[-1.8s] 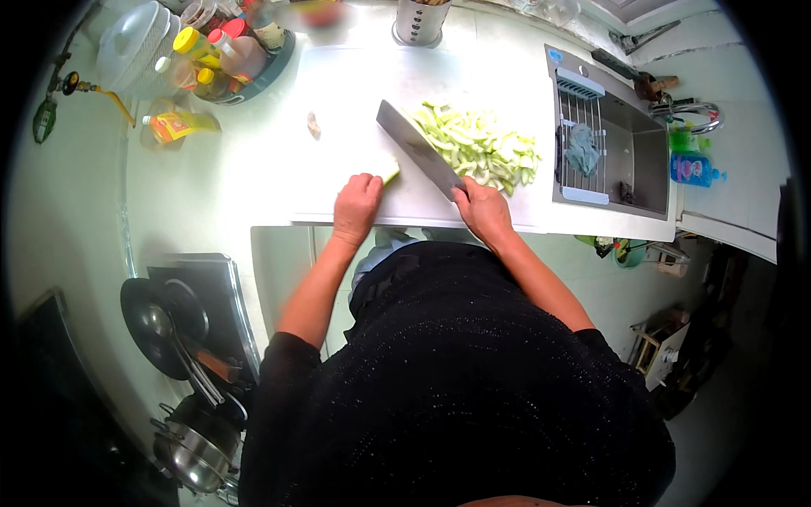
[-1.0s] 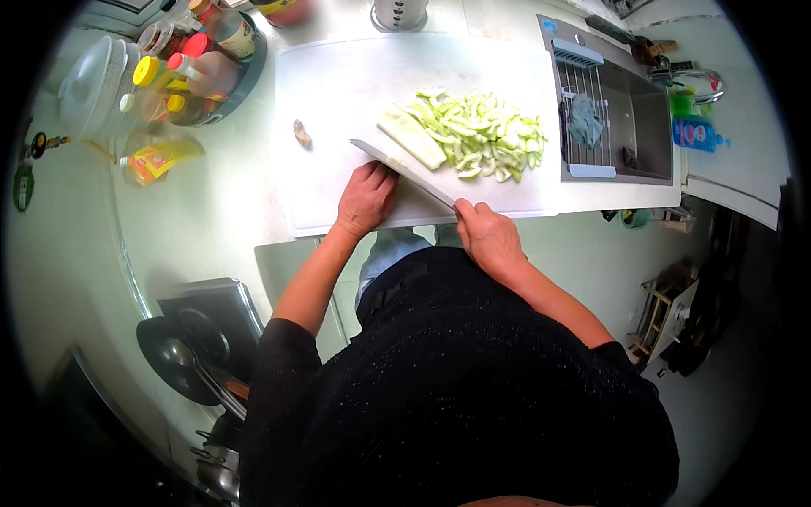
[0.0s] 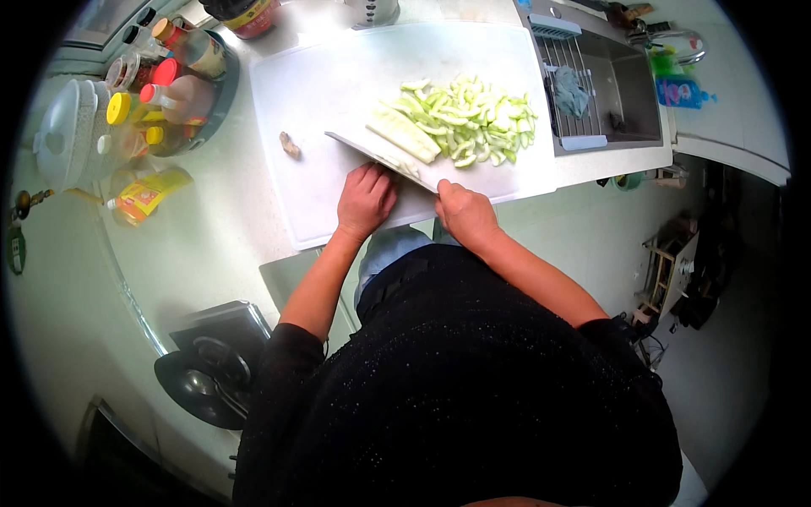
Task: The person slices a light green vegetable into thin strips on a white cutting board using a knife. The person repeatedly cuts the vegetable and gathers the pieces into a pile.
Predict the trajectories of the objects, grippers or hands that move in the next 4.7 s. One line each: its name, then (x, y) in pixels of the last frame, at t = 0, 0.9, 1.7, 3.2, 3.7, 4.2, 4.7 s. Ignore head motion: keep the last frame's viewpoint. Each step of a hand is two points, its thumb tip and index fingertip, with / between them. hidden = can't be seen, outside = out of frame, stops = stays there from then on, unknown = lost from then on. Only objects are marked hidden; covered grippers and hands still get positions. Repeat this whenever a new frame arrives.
cleaver with wooden handle: (389, 162) (401, 171) (378, 167) (384, 182) (384, 177) (371, 163) (379, 140)
light green vegetable section: (392, 177) (389, 178) (386, 186) (387, 193) (386, 193) (385, 197) (361, 195)
left hand: (390, 188)/(390, 173) (391, 186)/(387, 179) (388, 189)/(385, 184) (386, 204)/(385, 194) (386, 203)/(384, 194) (391, 209)/(383, 191) (412, 188)/(413, 172)
right hand: (440, 202)/(448, 199) (455, 205)/(465, 202) (432, 201)/(440, 196) (441, 208)/(448, 203) (442, 203)/(451, 198) (432, 185)/(438, 178) (437, 168)/(446, 163)

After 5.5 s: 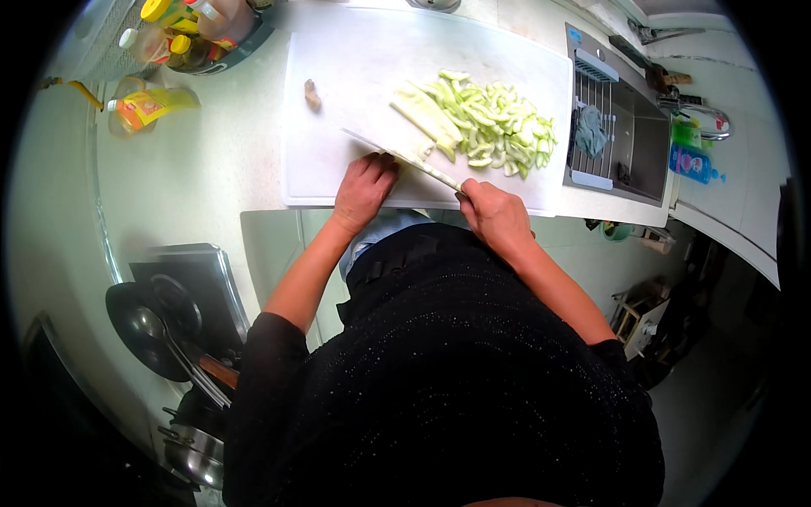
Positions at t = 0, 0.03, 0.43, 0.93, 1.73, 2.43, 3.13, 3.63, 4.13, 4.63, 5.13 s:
cleaver with wooden handle: (408, 160) (409, 160) (393, 143) (383, 152) (387, 153) (390, 160) (381, 159) (397, 137) (407, 153) (413, 124) (395, 136)
light green vegetable section: (393, 164) (393, 164) (397, 169) (394, 176) (395, 169) (394, 177) (392, 178) (401, 168) (406, 166) (414, 154) (413, 159)
left hand: (391, 181)/(396, 167) (390, 181)/(396, 166) (387, 181)/(394, 165) (389, 184)/(392, 171) (389, 183)/(390, 174) (386, 185)/(388, 175) (381, 189)/(384, 179) (387, 180)/(398, 164) (393, 178)/(401, 166) (400, 168)/(409, 153) (399, 170)/(406, 160)
right hand: (462, 202)/(469, 196) (464, 203)/(471, 197) (442, 188)/(449, 183) (436, 189)/(443, 185) (444, 193)/(452, 188) (444, 197)/(454, 194) (432, 199)/(442, 195) (446, 173)/(455, 168) (462, 195)/(473, 193) (458, 170)/(468, 171) (444, 178)/(454, 176)

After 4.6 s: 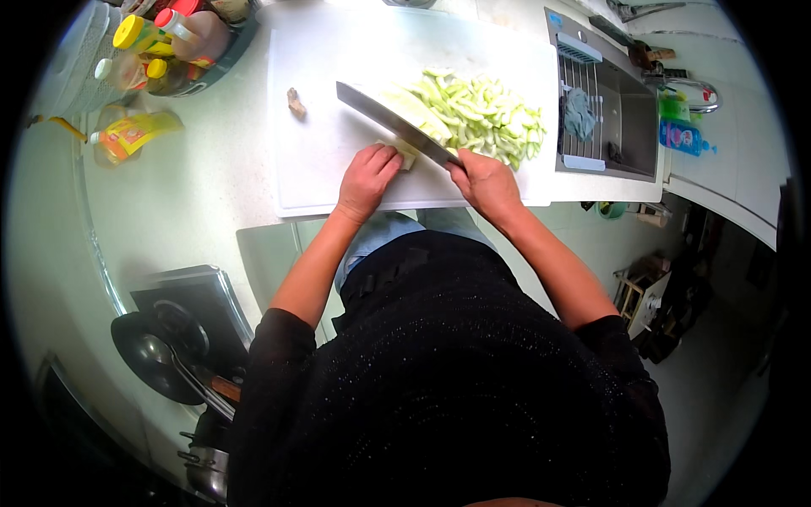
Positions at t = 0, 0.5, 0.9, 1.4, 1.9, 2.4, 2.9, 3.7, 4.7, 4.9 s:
cleaver with wooden handle: (400, 127) (383, 140) (390, 140) (378, 128) (385, 142) (381, 129) (414, 134) (457, 132) (407, 188) (401, 180)
long light green vegetable section: (416, 112) (416, 112) (416, 112) (416, 112) (416, 112) (416, 112) hidden hidden (405, 116) (394, 88)
left hand: (392, 172)/(399, 156) (390, 174)/(396, 163) (387, 172)/(392, 161) (387, 169)/(391, 160) (385, 171)/(391, 160) (388, 166)/(394, 157) (422, 144)/(435, 142) (431, 96)/(441, 104) (381, 104)/(381, 96) (367, 94)/(367, 82)
right hand: (450, 169)/(460, 168) (436, 177)/(447, 175) (446, 176)/(459, 174) (426, 166)/(438, 165) (436, 177)/(451, 176) (435, 163)/(446, 160) (477, 147)/(484, 147) (507, 141)/(511, 143) (457, 205)/(466, 192) (452, 199)/(458, 187)

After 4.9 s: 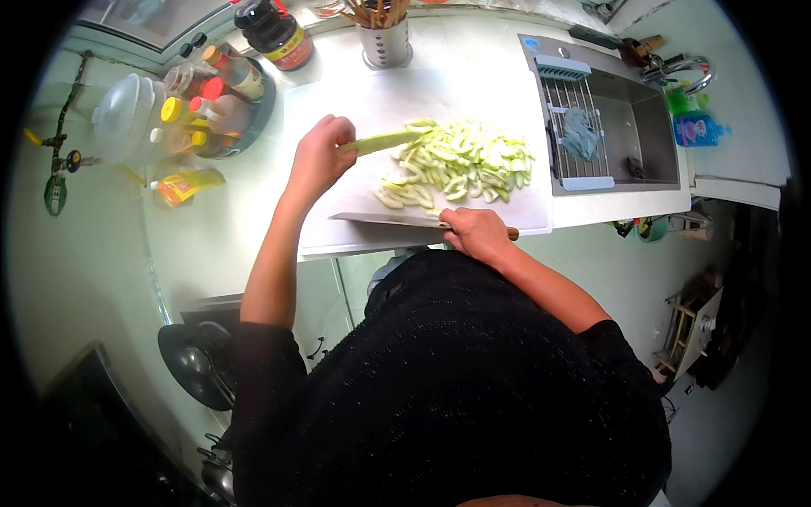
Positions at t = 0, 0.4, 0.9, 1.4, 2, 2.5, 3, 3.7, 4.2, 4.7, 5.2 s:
cleaver with wooden handle: (397, 221) (425, 177) (421, 174) (397, 189) (412, 195) (402, 192) (398, 192) (398, 191) (396, 193) (389, 191) (385, 184)
long light green vegetable section: (379, 142) (328, 175) (377, 202) (391, 184) (395, 183) (392, 192) (390, 192) (393, 194) (395, 198) stops
left hand: (351, 151)/(347, 142) (311, 191)/(303, 190) (369, 216)/(357, 207) (390, 204)/(394, 192) (394, 208)/(397, 193) (389, 206)/(391, 193) (389, 205)/(389, 194) (392, 208)/(392, 199) (391, 210)/(390, 200) stops
right hand: (446, 234)/(450, 223) (469, 207)/(472, 202) (460, 209)/(460, 201) (444, 225)/(445, 217) (454, 234)/(463, 232) (444, 230)/(452, 227) (443, 226)/(453, 226) (440, 226)/(449, 224) (437, 227)/(448, 225) (432, 225)/(445, 224) (423, 216)/(436, 218)

